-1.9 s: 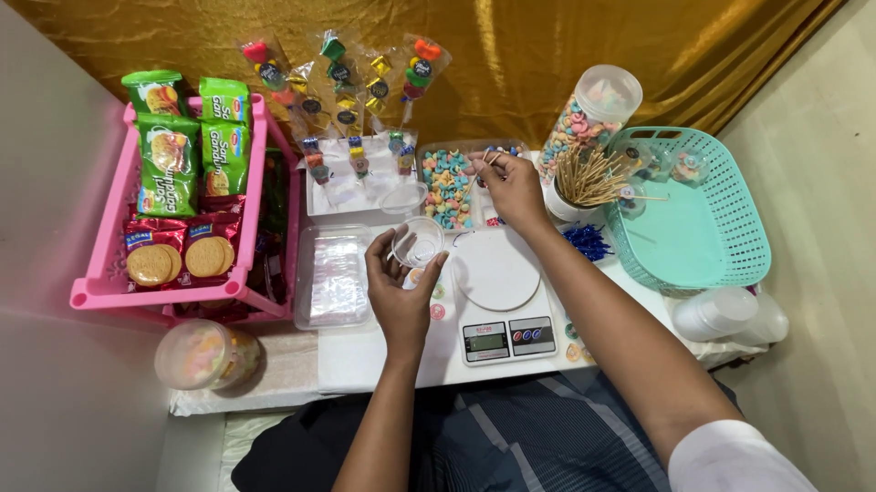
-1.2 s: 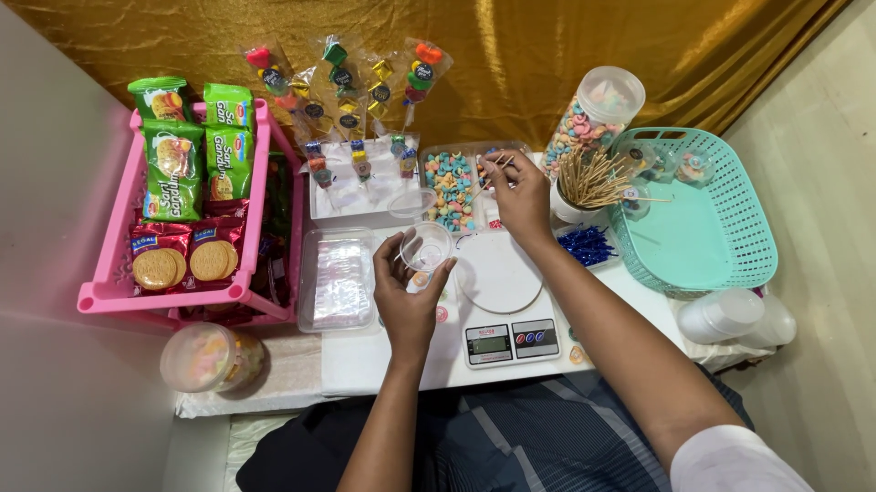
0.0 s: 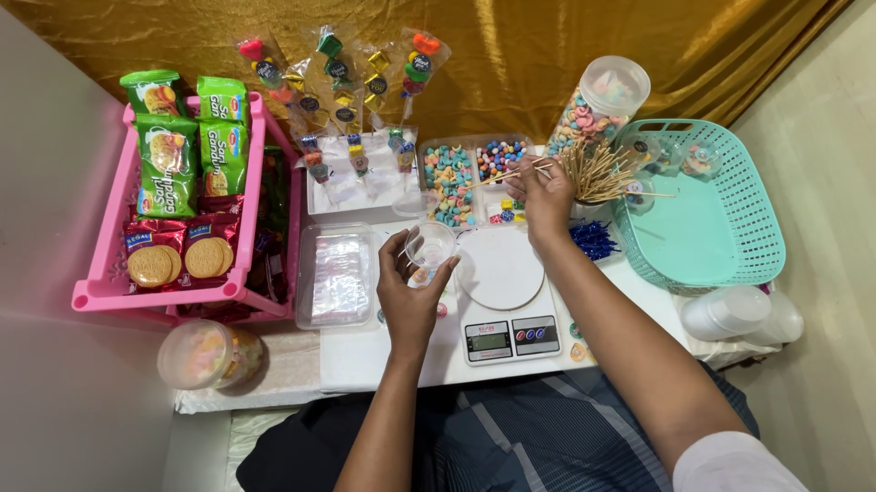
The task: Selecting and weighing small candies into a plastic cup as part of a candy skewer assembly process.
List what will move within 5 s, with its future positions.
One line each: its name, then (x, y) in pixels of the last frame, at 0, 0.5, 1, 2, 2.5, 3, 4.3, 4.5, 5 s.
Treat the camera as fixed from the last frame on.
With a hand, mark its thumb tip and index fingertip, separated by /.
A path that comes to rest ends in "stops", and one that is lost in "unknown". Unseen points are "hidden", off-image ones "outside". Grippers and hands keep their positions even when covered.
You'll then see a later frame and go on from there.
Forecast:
pair of thin wooden skewers: (515, 172) (511, 176) (502, 192) (483, 174) (485, 187) (498, 195) (506, 195) (518, 192) (481, 226)
right hand: (525, 160)/(525, 160) (515, 164)/(517, 161) (494, 184)/(492, 181) (485, 171)/(481, 151) (485, 175)/(479, 171) (506, 187)/(500, 182) (519, 189)/(513, 184) (538, 180)/(536, 174) (496, 212)/(494, 208)

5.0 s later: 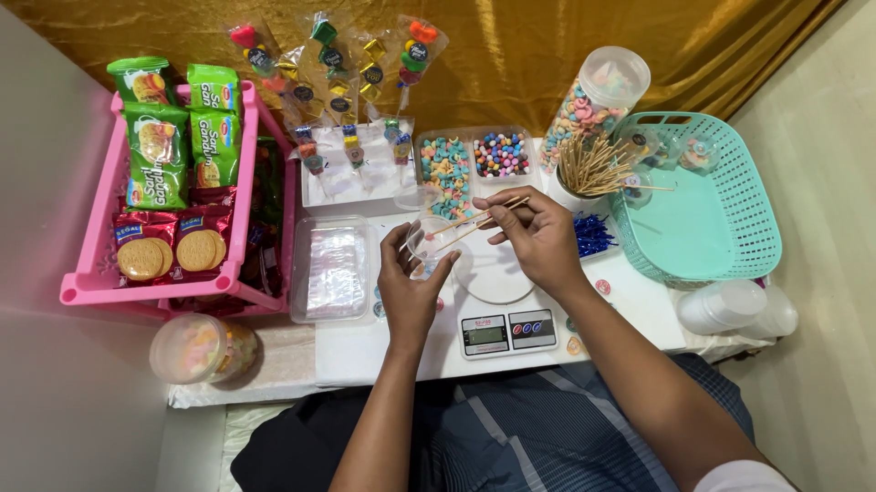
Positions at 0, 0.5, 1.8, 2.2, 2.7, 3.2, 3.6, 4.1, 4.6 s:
pair of thin wooden skewers: (478, 220) (491, 194) (493, 195) (490, 197) (490, 204) (504, 189) (487, 198) (505, 190) (497, 202)
right hand: (492, 206)/(490, 201) (505, 187)/(501, 184) (509, 186)/(506, 182) (508, 190)/(505, 184) (515, 189)/(514, 183) (513, 179)/(510, 171) (500, 191)/(495, 188) (523, 182)/(522, 181) (502, 192)/(498, 184)

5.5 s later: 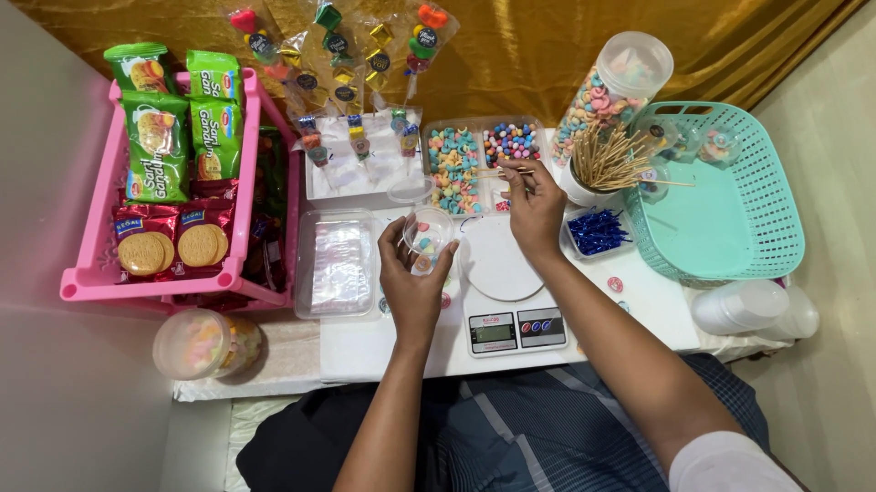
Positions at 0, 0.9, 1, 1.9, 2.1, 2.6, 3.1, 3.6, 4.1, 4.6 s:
pair of thin wooden skewers: (493, 171) (513, 177) (492, 199) (487, 176) (477, 180) (495, 170) (480, 206) (500, 187) (487, 193) (497, 189)
right hand: (510, 168)/(505, 165) (532, 164)/(532, 160) (507, 181)/(507, 177) (492, 171)/(488, 166) (482, 174)/(477, 173) (523, 165)/(523, 159) (497, 189)/(495, 181) (510, 179)/(507, 174) (492, 187)/(484, 186) (511, 181)/(508, 179)

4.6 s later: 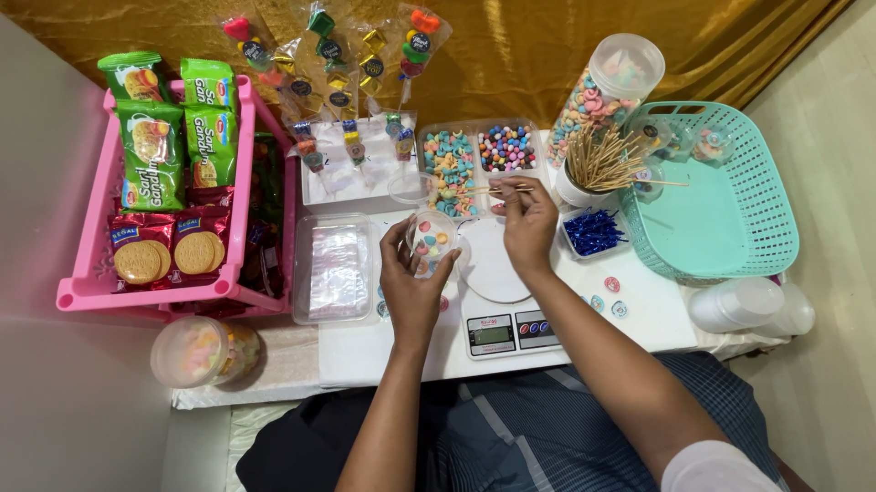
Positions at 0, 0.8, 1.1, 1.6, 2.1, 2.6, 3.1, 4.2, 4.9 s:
small clear plastic cup: (433, 236) (430, 236) (424, 233) (416, 231) (417, 232) (420, 234) (428, 236) stops
pair of thin wooden skewers: (491, 190) (498, 195) (499, 187) (492, 196) (485, 208) (499, 200) (481, 217) (479, 191) (495, 186)
left hand: (461, 253)/(408, 222) (461, 249)/(406, 221) (456, 248)/(399, 221) (448, 246)/(390, 222) (449, 245)/(391, 222) (452, 248)/(395, 224) (459, 248)/(403, 221) stops
right hand: (505, 182)/(502, 181) (502, 183)/(502, 177) (517, 179)/(516, 173) (505, 188)/(501, 183) (492, 201)/(489, 195) (516, 194)/(515, 186) (493, 207)/(492, 202) (497, 186)/(490, 183) (515, 179)/(512, 175)

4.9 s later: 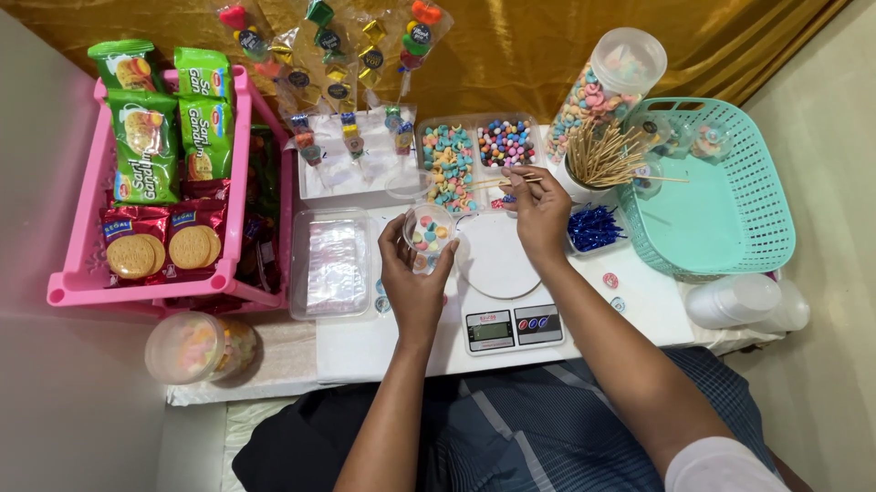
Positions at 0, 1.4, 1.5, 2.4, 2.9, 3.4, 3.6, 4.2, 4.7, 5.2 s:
pair of thin wooden skewers: (495, 182) (494, 185) (498, 180) (518, 167) (497, 179) (498, 187) (507, 183) (500, 199) (493, 188) (498, 187)
right hand: (516, 174)/(512, 170) (513, 178)/(508, 177) (518, 175)/(513, 174) (537, 162)/(534, 157) (512, 170)/(509, 163) (517, 177)/(514, 170) (530, 174)/(528, 167) (502, 188)/(498, 182) (503, 182)/(495, 179) (513, 179)/(507, 176)

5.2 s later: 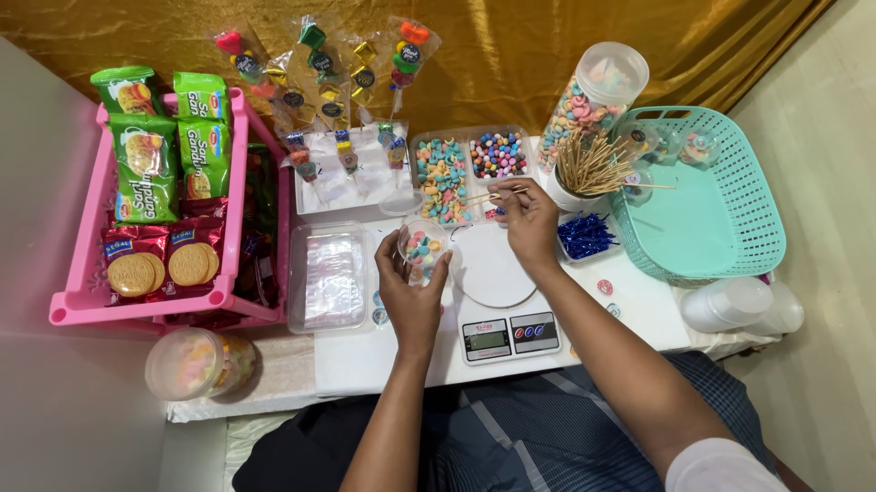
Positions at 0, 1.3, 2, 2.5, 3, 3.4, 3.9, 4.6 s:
pair of thin wooden skewers: (490, 197) (483, 212) (489, 196) (493, 195) (485, 176) (475, 167) (476, 171) (484, 177)
right hand: (504, 188)/(499, 185) (495, 209)/(489, 204) (504, 188)/(502, 180) (506, 189)/(501, 181) (494, 174)/(487, 168) (480, 164)/(470, 162) (487, 164)/(479, 163) (493, 172)/(484, 167)

